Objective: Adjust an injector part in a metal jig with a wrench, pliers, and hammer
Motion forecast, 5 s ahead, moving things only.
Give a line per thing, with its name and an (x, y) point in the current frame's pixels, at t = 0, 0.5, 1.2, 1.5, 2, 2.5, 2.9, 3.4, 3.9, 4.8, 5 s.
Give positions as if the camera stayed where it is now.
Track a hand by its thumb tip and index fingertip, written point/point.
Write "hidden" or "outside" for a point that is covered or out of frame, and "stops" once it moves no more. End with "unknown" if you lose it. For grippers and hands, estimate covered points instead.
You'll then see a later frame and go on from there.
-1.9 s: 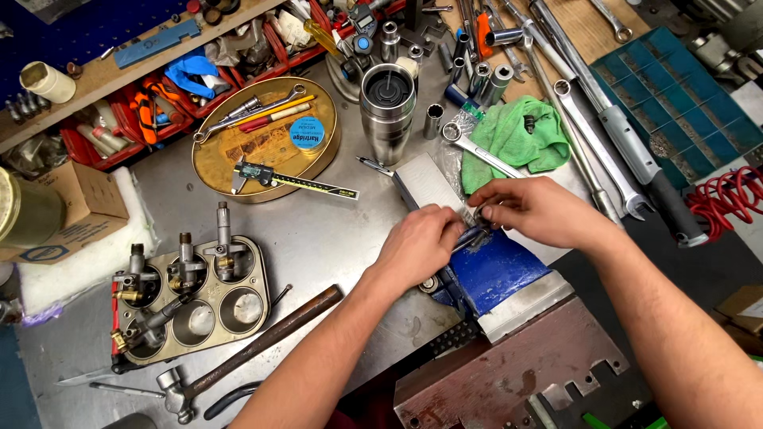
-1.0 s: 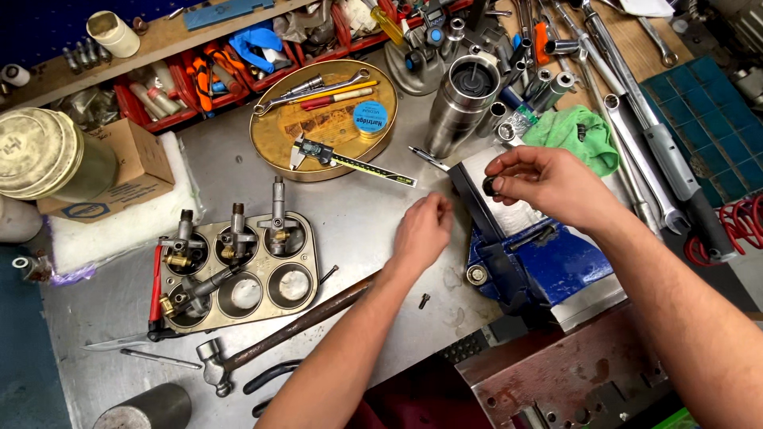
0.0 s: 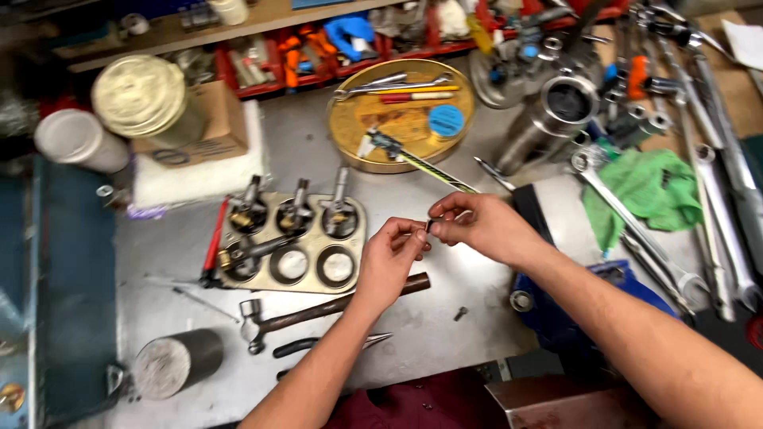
steel fuel injector with flange: (339, 205) (339, 205) (339, 205) (339, 205) (339, 206) (346, 294) outside outside outside stops
small dark round cap nut: (432, 225) (278, 233) hidden hidden hidden hidden hidden hidden hidden hidden hidden
short socket-head bolt: (460, 313) (460, 313) (460, 313) (460, 313) (460, 313) (460, 313) (460, 313) (460, 313) (479, 353) outside outside
left hand: (422, 234)/(423, 231) (259, 244)/(273, 237) (175, 298)/(187, 288) (169, 287)/(184, 278) (193, 289)/(213, 279) (321, 325)/(325, 272) outside outside (454, 325)/(464, 311) outside outside
right hand: (435, 230)/(433, 214) (275, 247)/(269, 229) (278, 223)/(275, 216) (276, 186)/(282, 166) (335, 181)/(350, 182) (361, 269)/(384, 261) outside outside outside outside outside

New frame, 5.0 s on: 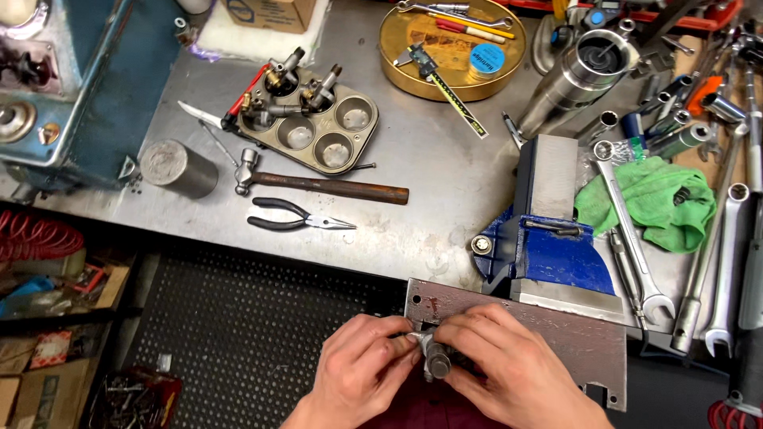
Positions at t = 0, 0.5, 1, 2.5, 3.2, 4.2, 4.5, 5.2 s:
small hex key: (548, 226) (548, 226) (548, 226) (548, 226) (548, 226) (399, 330) (395, 331) (402, 317)
left hand: (420, 350)/(410, 349) (423, 355)/(425, 330) (416, 336)/(424, 318) (403, 345)/(405, 327) (407, 331)/(418, 317) (400, 343)/(403, 333) (397, 340)/(400, 332) (378, 330)/(388, 310)
right hand: (438, 368)/(435, 341) (468, 367)/(469, 332) (531, 226)/(519, 215) (475, 382)/(467, 360) (551, 272)/(549, 242) (410, 339)/(422, 326) (404, 356)/(426, 329) (394, 368)/(432, 313)

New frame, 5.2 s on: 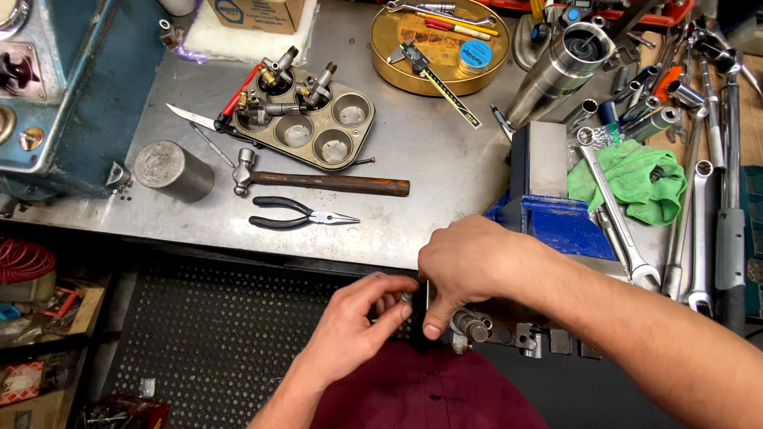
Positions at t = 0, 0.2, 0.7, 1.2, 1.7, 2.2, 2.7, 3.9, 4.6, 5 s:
long steel breaker bar with socket: (683, 197) (683, 197) (683, 197) (683, 197) (683, 197) (683, 197) (683, 197) (683, 197) (691, 198) (731, 211)
small hex key: (427, 296) (426, 282) (507, 231) (562, 204) (549, 204) stops
left hand: (407, 309)/(414, 289) (386, 278)/(391, 261) (505, 234)/(508, 213) (444, 323)/(447, 313) (443, 326)/(451, 318) (421, 292)/(423, 284) (332, 266)/(338, 263) (428, 235)/(452, 221) (616, 361)/(582, 316) (731, 391)/(679, 338)
right hand: (426, 342)/(455, 290) (426, 330)/(468, 287) (512, 245)/(511, 234) (591, 206)/(584, 204) (642, 231)/(632, 229) (679, 290)/(669, 286) (627, 233)/(622, 227) (600, 309)/(583, 302) (680, 216)/(688, 206) (718, 236)/(733, 222)

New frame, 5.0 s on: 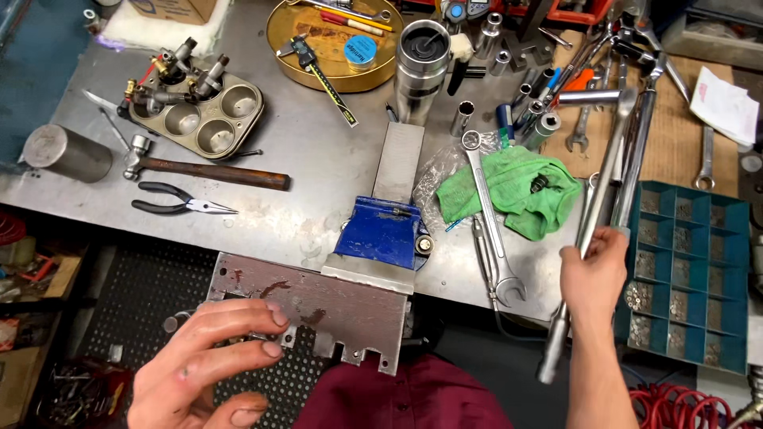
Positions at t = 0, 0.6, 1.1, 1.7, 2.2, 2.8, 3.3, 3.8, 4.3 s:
long steel breaker bar with socket: (589, 226) (371, 334) (314, 405) (295, 412) (298, 416) (405, 348) (409, 330) (410, 301) (335, 189)
left hand: (258, 403)/(278, 347) outside/(45, 255) outside/(45, 324) (59, 325)/(155, 335) (85, 318)/(173, 329) (63, 345)/(167, 324) (33, 361)/(135, 361) (98, 317)/(141, 342) (71, 368)/(139, 379)
right hand: (572, 252)/(593, 238) (372, 379)/(381, 374) outside/(482, 393) outside/(410, 384) unknown

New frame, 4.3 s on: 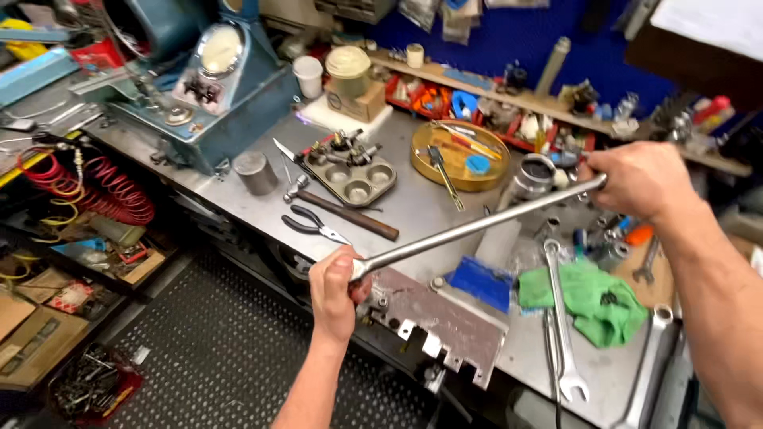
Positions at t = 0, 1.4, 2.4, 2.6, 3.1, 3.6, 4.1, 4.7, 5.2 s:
long steel breaker bar with socket: (479, 224) (495, 210) (380, 148) (336, 146) (249, 182) (188, 280) (157, 261) (221, 254) (416, 252)
left hand: (344, 254)/(354, 284) (344, 254)/(360, 280) (364, 251)/(364, 275) (390, 254)/(369, 282) (402, 261)/(396, 263) (401, 259)/(398, 253) (393, 274)/(388, 272) (374, 283)/(374, 269) (377, 284)/(379, 273)
right hand: (597, 188)/(595, 185) (607, 141)/(637, 165) (394, 103)/(408, 82) (341, 125)/(351, 107) (292, 209)/(304, 201) (253, 274)/(278, 260) (235, 260)/(264, 244) (363, 295)/(389, 294) (526, 332)/(542, 344)

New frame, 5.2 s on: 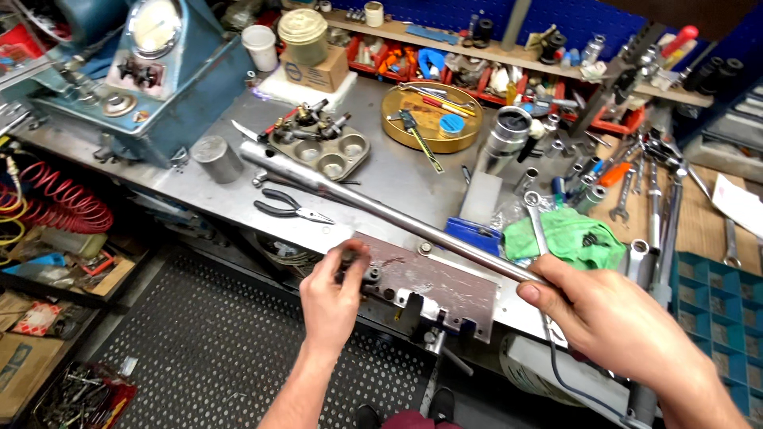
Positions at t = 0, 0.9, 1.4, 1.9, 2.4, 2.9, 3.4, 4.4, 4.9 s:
steel fuel injector with flange: (364, 275) (361, 270) (353, 269) (355, 265) (351, 264) (349, 265) (353, 260) (336, 266) (336, 268)
long steel breaker bar with socket: (405, 223) (611, 202) (599, 210) (585, 206) (558, 209) (539, 211) stops
left hand: (366, 262)/(367, 250) (358, 271)/(353, 248) (361, 260)/(332, 259) (359, 264)/(345, 249) (348, 272)/(355, 249) (343, 269)/(354, 247) (351, 272)/(353, 256) (351, 275)/(353, 251) (355, 272)/(356, 245)
right hand: (525, 289)/(541, 298) (609, 267)/(596, 286) (592, 242)/(582, 256) (573, 249)/(577, 247) (562, 242)/(577, 231) (338, 271)/(359, 264) (339, 268)/(345, 245) (343, 268)/(346, 253) (357, 273)/(341, 259)

